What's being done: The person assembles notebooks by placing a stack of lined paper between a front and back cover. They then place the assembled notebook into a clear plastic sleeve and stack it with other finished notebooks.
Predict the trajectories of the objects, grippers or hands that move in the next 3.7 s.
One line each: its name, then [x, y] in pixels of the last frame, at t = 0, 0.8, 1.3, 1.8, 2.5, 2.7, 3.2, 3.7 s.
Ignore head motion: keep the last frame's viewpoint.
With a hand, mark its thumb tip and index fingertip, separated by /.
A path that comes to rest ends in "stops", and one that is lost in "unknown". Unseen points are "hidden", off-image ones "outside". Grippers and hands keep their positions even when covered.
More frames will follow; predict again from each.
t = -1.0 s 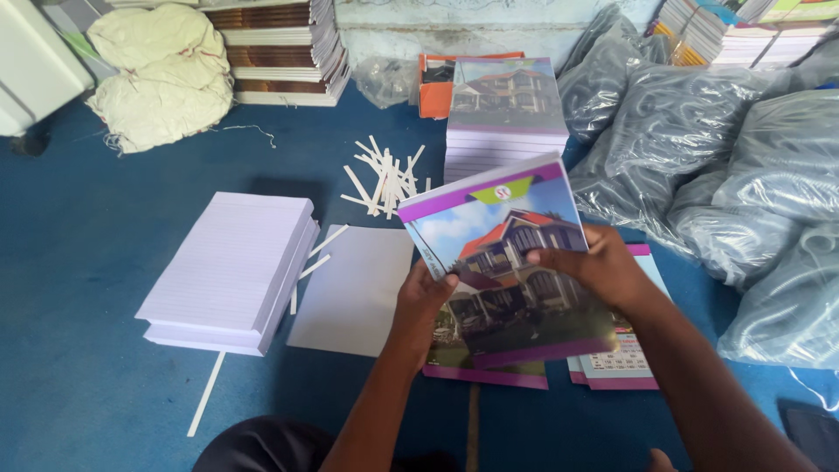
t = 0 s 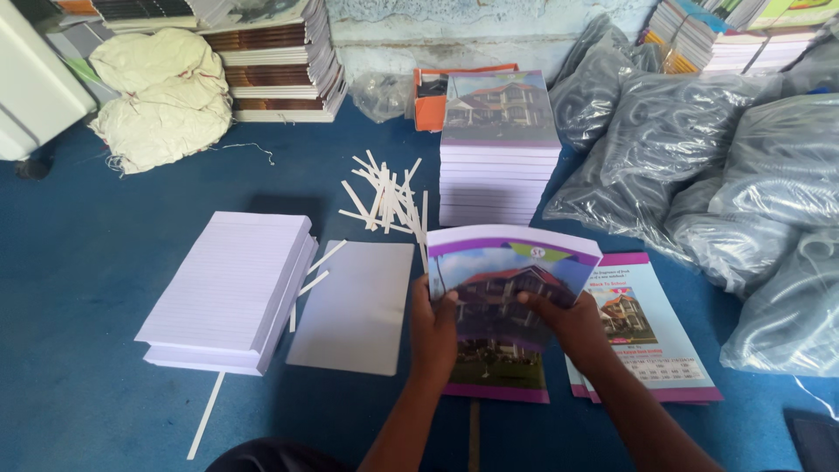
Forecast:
left hand: [455, 289]/[446, 276] [457, 293]/[440, 271] [460, 283]/[443, 267] [458, 285]/[439, 264] [449, 313]/[433, 289] [449, 313]/[431, 286] [444, 325]/[430, 308] [442, 324]/[432, 319]
right hand: [523, 302]/[528, 299] [527, 299]/[534, 286] [529, 294]/[536, 281] [526, 296]/[536, 280] [534, 324]/[534, 290] [538, 327]/[535, 301] [542, 337]/[538, 320] [540, 336]/[536, 318]

